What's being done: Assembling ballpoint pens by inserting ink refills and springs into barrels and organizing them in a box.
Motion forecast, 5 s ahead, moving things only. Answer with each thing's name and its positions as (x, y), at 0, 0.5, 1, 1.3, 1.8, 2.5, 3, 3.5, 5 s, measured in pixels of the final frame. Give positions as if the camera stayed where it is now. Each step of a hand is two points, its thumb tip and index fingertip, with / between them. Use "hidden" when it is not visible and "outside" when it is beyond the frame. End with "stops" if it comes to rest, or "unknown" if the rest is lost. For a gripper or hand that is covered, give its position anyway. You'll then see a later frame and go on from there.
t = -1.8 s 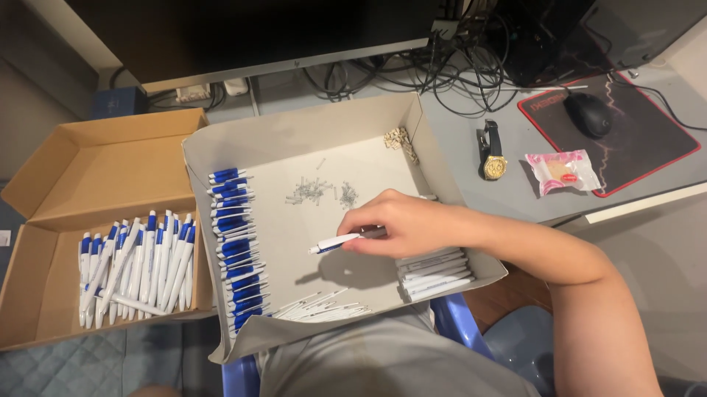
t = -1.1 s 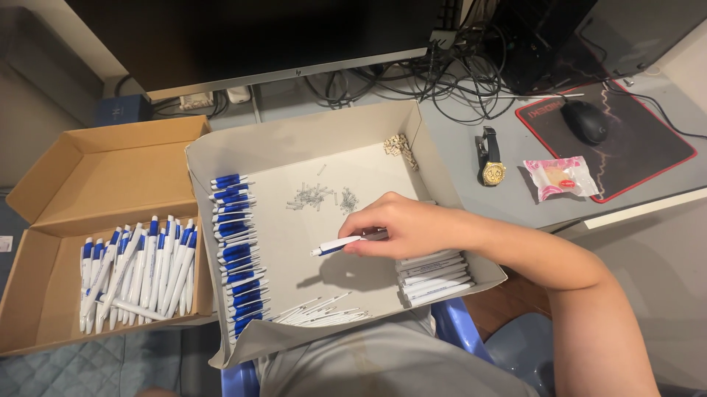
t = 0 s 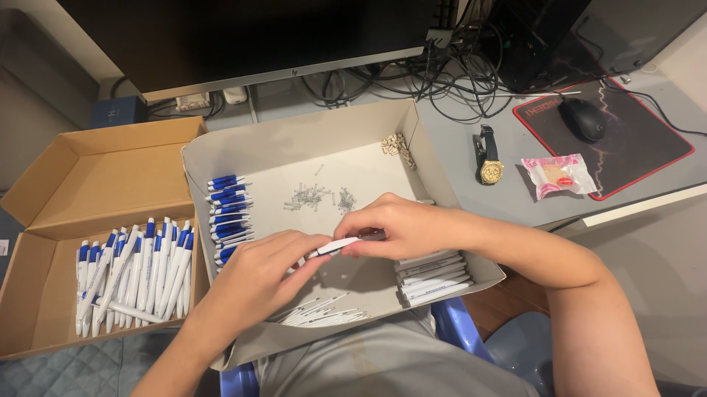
white and blue ballpoint pen: (355, 239) (352, 240) (351, 241) (335, 249) (344, 241) (332, 238) (337, 240) stops
left hand: (325, 263)/(328, 241) (329, 263)/(334, 242) (325, 258)/(340, 244) (330, 258)/(338, 248) (327, 253)/(339, 243) (306, 251)/(310, 249) (311, 251)/(324, 248) stops
right hand: (346, 252)/(338, 249) (344, 252)/(343, 236) (337, 255)/(350, 230) (338, 240)/(345, 222) (347, 243)/(333, 224) (388, 237)/(377, 228) (384, 230)/(384, 241) (386, 230)/(388, 245) (389, 234)/(384, 242)

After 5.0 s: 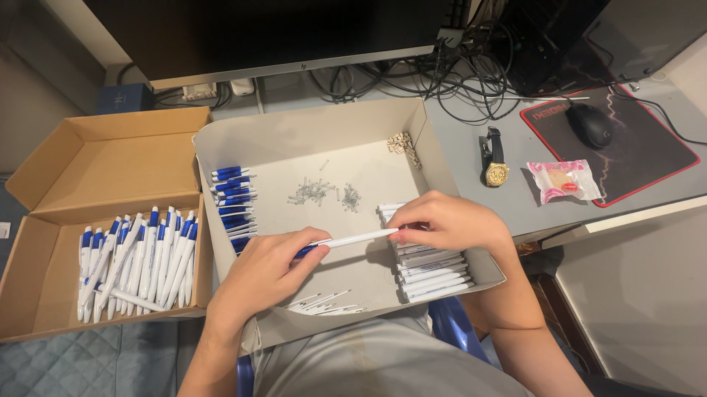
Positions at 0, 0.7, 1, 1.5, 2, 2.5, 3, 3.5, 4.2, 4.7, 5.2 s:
right hand: (394, 233)/(389, 241) (395, 235)/(389, 242) (394, 234)/(387, 241) (392, 230)/(391, 241) (393, 224)/(400, 244) (395, 233)/(390, 241) (391, 232)/(386, 246) (389, 230)/(407, 251) (393, 232)/(390, 237) (394, 224)/(393, 241) (395, 232)/(393, 242)

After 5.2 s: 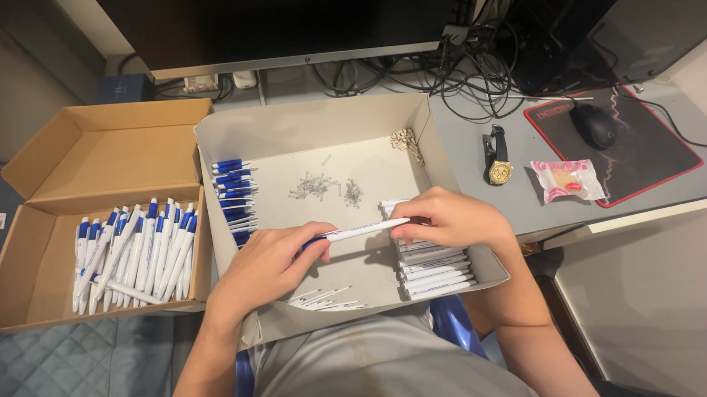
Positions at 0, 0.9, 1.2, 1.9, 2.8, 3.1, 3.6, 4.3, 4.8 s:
white and blue ballpoint pen: (352, 233) (351, 236) (349, 237) (296, 141) (310, 144) (336, 203) (350, 242) (352, 230) (344, 231)
left hand: (322, 244)/(340, 237) (326, 248)/(343, 233) (323, 247)/(340, 233) (279, 151)/(287, 150) (293, 160)/(303, 149) (311, 222)/(324, 201) (311, 262)/(325, 242) (316, 245)/(329, 232) (314, 249)/(324, 234)
right hand: (398, 226)/(396, 236) (392, 226)/(413, 246) (392, 227)/(413, 249) (344, 125)/(363, 173) (363, 133)/(370, 157) (394, 189)/(401, 215) (402, 236)/(401, 242) (398, 223)/(394, 233) (397, 219)/(401, 237)

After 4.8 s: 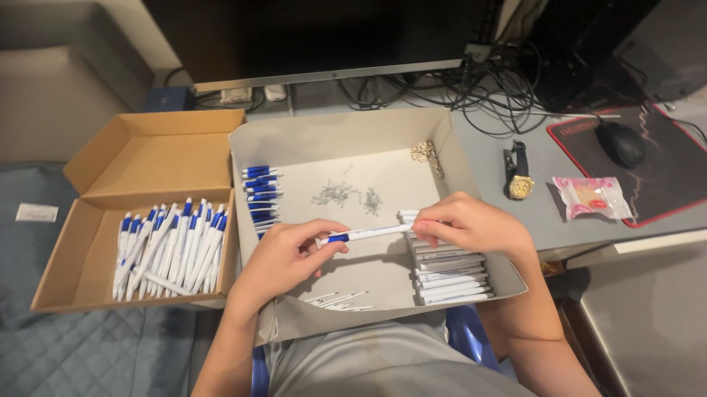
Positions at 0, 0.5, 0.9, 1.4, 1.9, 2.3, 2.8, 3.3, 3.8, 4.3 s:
white and blue ballpoint pen: (367, 233) (365, 237) (360, 236) (370, 233) (368, 233) (368, 235) (369, 235) (172, 197) (189, 236) hidden
left hand: (338, 248)/(348, 234) (334, 250)/(346, 239) (337, 248)/(346, 235) (340, 245)/(346, 237) (338, 246)/(345, 235) (338, 246)/(344, 235) (337, 247)/(344, 235) (162, 170)/(162, 172) (210, 204)/(190, 189) (229, 170)/(243, 155)
right hand: (418, 224)/(421, 242) (415, 228)/(417, 239) (410, 220)/(430, 243) (414, 225)/(411, 235) (412, 222)/(423, 243) (412, 230)/(411, 237) (413, 230)/(406, 241) (413, 236)/(411, 239) (412, 239)/(413, 244) (386, 220)/(396, 222)

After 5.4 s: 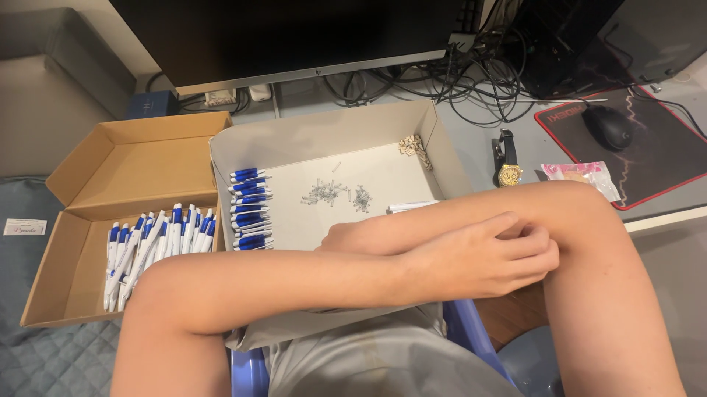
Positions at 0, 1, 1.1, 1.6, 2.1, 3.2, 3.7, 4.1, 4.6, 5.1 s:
thin white ink refill: hidden hidden hidden (367, 228) (392, 211) (393, 213) (413, 181) (422, 193) stops
small metal spring: hidden hidden hidden hidden hidden hidden (356, 174) (377, 202) stops
left hand: (515, 252)/(528, 246) (507, 260)/(490, 267) (505, 245)/(492, 257) (334, 147)/(328, 147) (331, 177)/(331, 180) (339, 177)/(335, 174) (348, 206)/(357, 188) (357, 233)/(370, 213) (362, 237)/(379, 215) (363, 236)/(379, 214)
right hand: (396, 219)/(404, 220) (357, 255)/(366, 253) (359, 260)/(367, 257) (389, 241)/(400, 242) (399, 217)/(399, 224) (401, 218)/(401, 226) (401, 200)/(394, 204) stops

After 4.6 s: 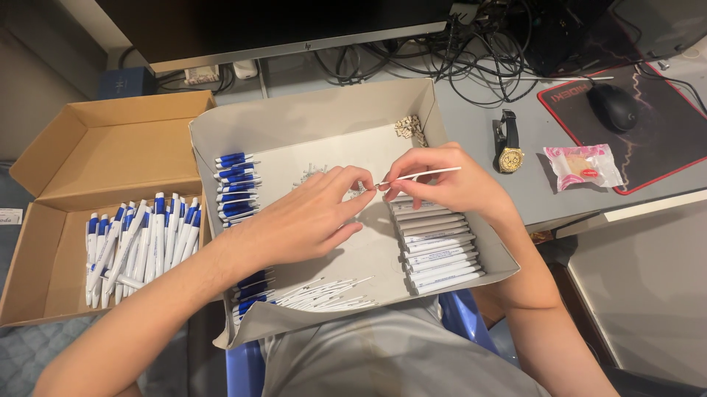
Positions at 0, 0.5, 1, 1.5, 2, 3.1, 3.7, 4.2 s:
thin white ink refill: (420, 174) (419, 174) (418, 175) (424, 174) (433, 180) (417, 190) (407, 183) (408, 179)
left hand: (355, 222)/(373, 199) (355, 221)/(372, 198) (355, 222)/(374, 197) (368, 202)/(378, 199) (370, 197)/(380, 193) (361, 191)/(366, 182) (377, 190)/(381, 185) (360, 197)/(368, 178)

